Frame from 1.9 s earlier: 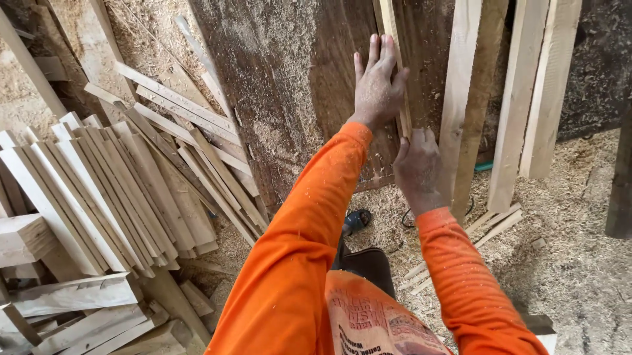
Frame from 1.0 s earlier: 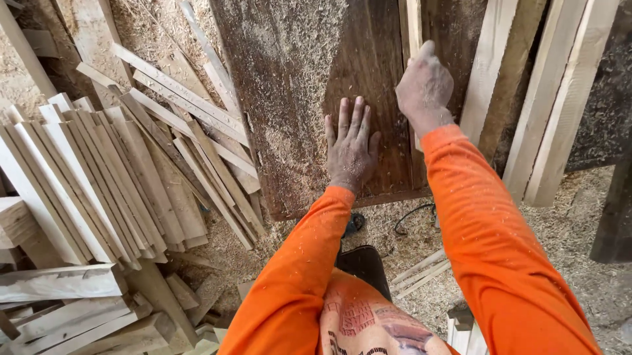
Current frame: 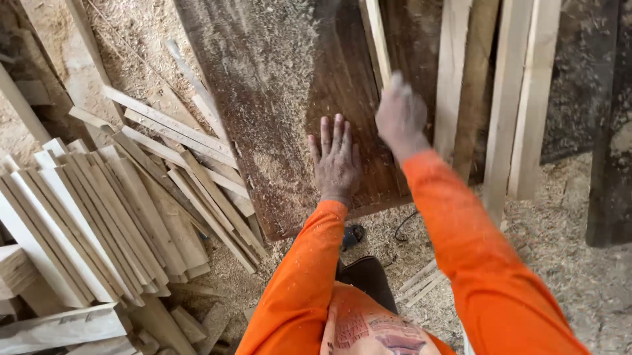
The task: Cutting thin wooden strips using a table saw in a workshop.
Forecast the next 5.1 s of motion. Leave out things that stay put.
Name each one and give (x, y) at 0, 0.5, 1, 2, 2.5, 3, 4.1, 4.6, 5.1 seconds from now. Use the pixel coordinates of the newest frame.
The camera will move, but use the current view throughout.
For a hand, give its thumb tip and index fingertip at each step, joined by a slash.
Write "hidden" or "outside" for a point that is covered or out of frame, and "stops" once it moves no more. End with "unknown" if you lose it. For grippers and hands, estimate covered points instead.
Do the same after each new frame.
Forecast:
thin pale wooden strip: (378, 47) (472, 211) (486, 264) hidden hidden hidden hidden hidden hidden
pale wooden slat: (451, 79) (451, 79) (444, 145) (443, 222) (405, 201) (405, 177) (399, 139) (391, 114) (388, 93)
left hand: (356, 145)/(346, 120) (361, 137)/(353, 117) (439, 154)/(413, 145) (417, 151)/(418, 155) (397, 180)/(374, 156) (397, 151)/(385, 124) (386, 94)/(375, 66) (380, 56)/(369, 30) (396, 108)/(378, 76)
right hand: (390, 89)/(397, 82) (463, 332)/(458, 330) (470, 333)/(482, 336) (430, 284)/(426, 275) (412, 280)/(421, 270) (409, 249)/(416, 244) (406, 212)/(408, 211) (400, 184)/(403, 184) (394, 166)/(407, 163)

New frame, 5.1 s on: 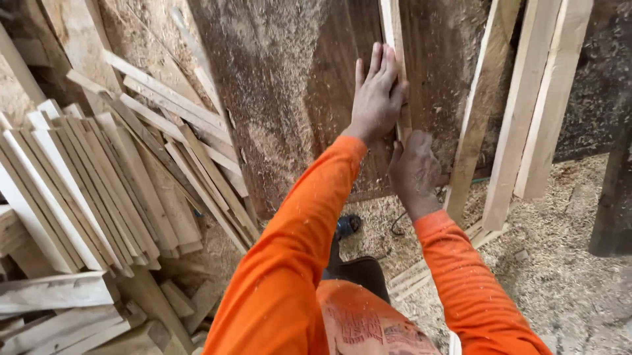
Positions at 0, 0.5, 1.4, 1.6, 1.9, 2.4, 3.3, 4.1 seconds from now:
pale wooden slat: (398, 64) (397, 60) (391, 8) (394, 1) (390, 8) (419, 167) (399, 145) (406, 111)
left hand: (405, 85)/(390, 50) (403, 55)/(389, 19) (401, 42)/(384, 5) (403, 28)/outside (386, 78)/(370, 52) (422, 203)/(464, 191) (404, 176)/(397, 150) (412, 108)/(398, 72)
right hand: (397, 147)/(410, 145) (394, 122)/(408, 119) (383, 70)/(407, 60) (383, 57)/(408, 44) (386, 41)/(408, 29) (434, 288)/(444, 280) (406, 257)/(414, 245) (405, 204)/(410, 199)

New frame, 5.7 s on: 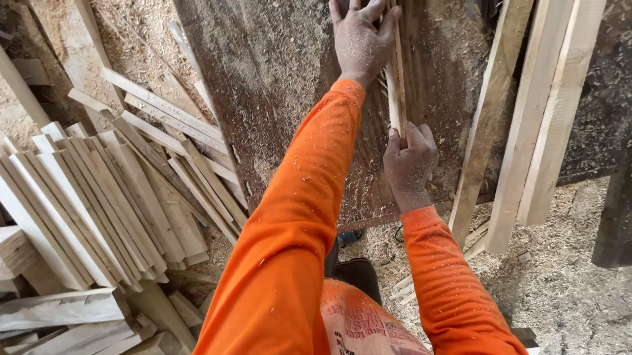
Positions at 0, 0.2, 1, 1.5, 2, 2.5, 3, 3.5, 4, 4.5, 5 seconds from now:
pale wooden slat: (396, 69) (394, 64) (380, 217) (291, 188) (290, 121) (150, 113) (138, 16) (124, 47) hidden hidden hidden
thin knotty wooden strip: hidden hidden (419, 192) (486, 244) (470, 272) hidden hidden hidden hidden hidden hidden
rough brownish wooden slat: (490, 118) (490, 118) (490, 118) (490, 118) (490, 118) (490, 118) (490, 118) (490, 118) (490, 118) (466, 146) (448, 190)
left hand: (398, 7)/outside (390, 2)/(383, 9) (386, 237)/(392, 223) (317, 200)/(326, 190) (290, 91)/(298, 114) (163, 200)/(180, 202) (146, 28)/(133, 41) (113, 133)/(120, 125) unknown
right hand: (397, 131)/(402, 123) (394, 118)/(400, 116) (435, 311)/(421, 321) (465, 330)/(461, 331) (392, 297)/(387, 295) (400, 283)/(394, 282) (411, 293)/(408, 292) (381, 279)/(375, 276) (366, 225)/(362, 221) (448, 249)/(487, 243) (436, 325)/(456, 314)

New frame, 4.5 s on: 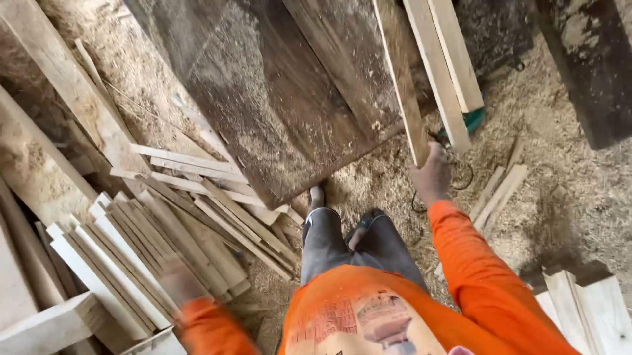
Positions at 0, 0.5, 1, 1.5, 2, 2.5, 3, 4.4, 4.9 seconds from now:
rough brownish wooden slat: (402, 81) (390, 110) (348, 140) (345, 106) (358, 98) (355, 89) (347, 76) (342, 42) (411, 123)
left hand: (356, 248)/(357, 230) (352, 132)/(341, 120) (345, 126)/(354, 124) (347, 111)/(327, 95) (350, 88)/(337, 70) (341, 66)/(327, 50) (323, 39)/(310, 24) (315, 108)/(305, 94) (421, 139)/(431, 117)
right hand: (409, 155)/(433, 131) (408, 210)/(429, 199) (408, 226)/(424, 207) (391, 197)/(397, 184) (392, 169)/(399, 166) (381, 148)/(386, 151) (362, 118)/(369, 118) (310, 23)/(321, 13) (441, 178)/(454, 175)

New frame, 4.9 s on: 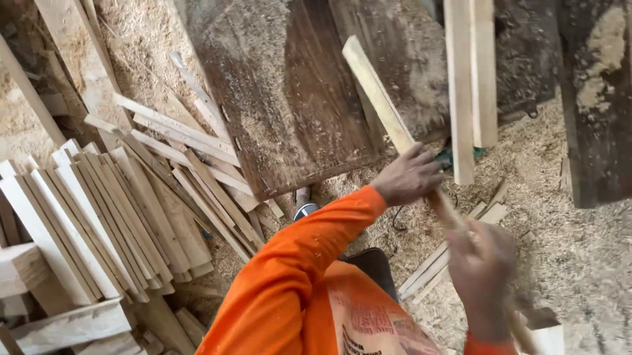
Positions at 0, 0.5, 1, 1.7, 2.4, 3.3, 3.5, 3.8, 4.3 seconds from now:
rough brownish wooden slat: (420, 168) (368, 137) (366, 125) (360, 106) (354, 82) (352, 71) (350, 65) (355, 58) (387, 163)
left hand: (430, 191)/(445, 172) (387, 143)/(384, 148) (371, 125)/(352, 102) (359, 85)/(344, 63) (349, 42)/(344, 32) (349, 38)/(346, 33) (343, 30)/(342, 31) (329, 83)/(323, 75) (403, 184)/(384, 179)
right hand: (444, 237)/(456, 236) (400, 254)/(406, 239) (386, 202)/(393, 199) (373, 164)/(376, 165) (354, 105)/(366, 104) (344, 78)/(358, 75) (343, 70)/(355, 67) (346, 50)/(359, 45) (410, 245)/(410, 243)

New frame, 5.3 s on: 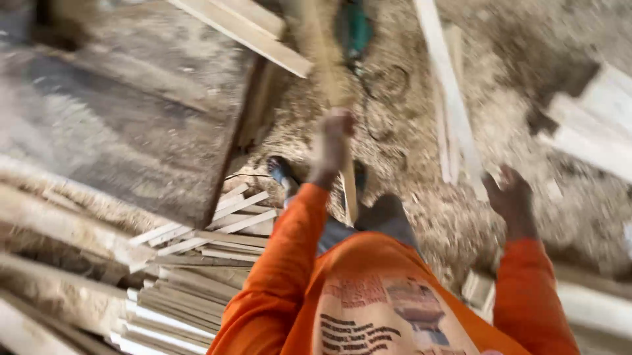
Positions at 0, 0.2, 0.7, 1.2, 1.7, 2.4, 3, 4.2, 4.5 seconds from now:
rough brownish wooden slat: (331, 99) (398, 114) hidden hidden hidden hidden hidden hidden hidden
thin whitish wooden strip: (449, 89) (411, 119) (411, 119) (411, 119) hidden hidden hidden hidden hidden
long pale wooden plank: (242, 35) (242, 35) (242, 35) (195, 98) (180, 168) (152, 144) (108, 118) (63, 92) (58, 105)
left hand: (343, 114)/(354, 115) (440, 115)/(441, 85) (147, 193)/(137, 173) (209, 203)/(197, 193) (235, 134)/(211, 129) (212, 107)/(186, 101) (156, 76)/(131, 71) (145, 67)/(116, 63) (164, 85)/(135, 82)
right hand: (477, 173)/(497, 162) (436, 159)/(446, 152) (312, 81)/(334, 46) (326, 145)/(334, 148) (342, 186)/(350, 176) (312, 169)/(315, 163) (258, 141)/(261, 134) (175, 102)/(138, 73) (195, 114)/(168, 86)

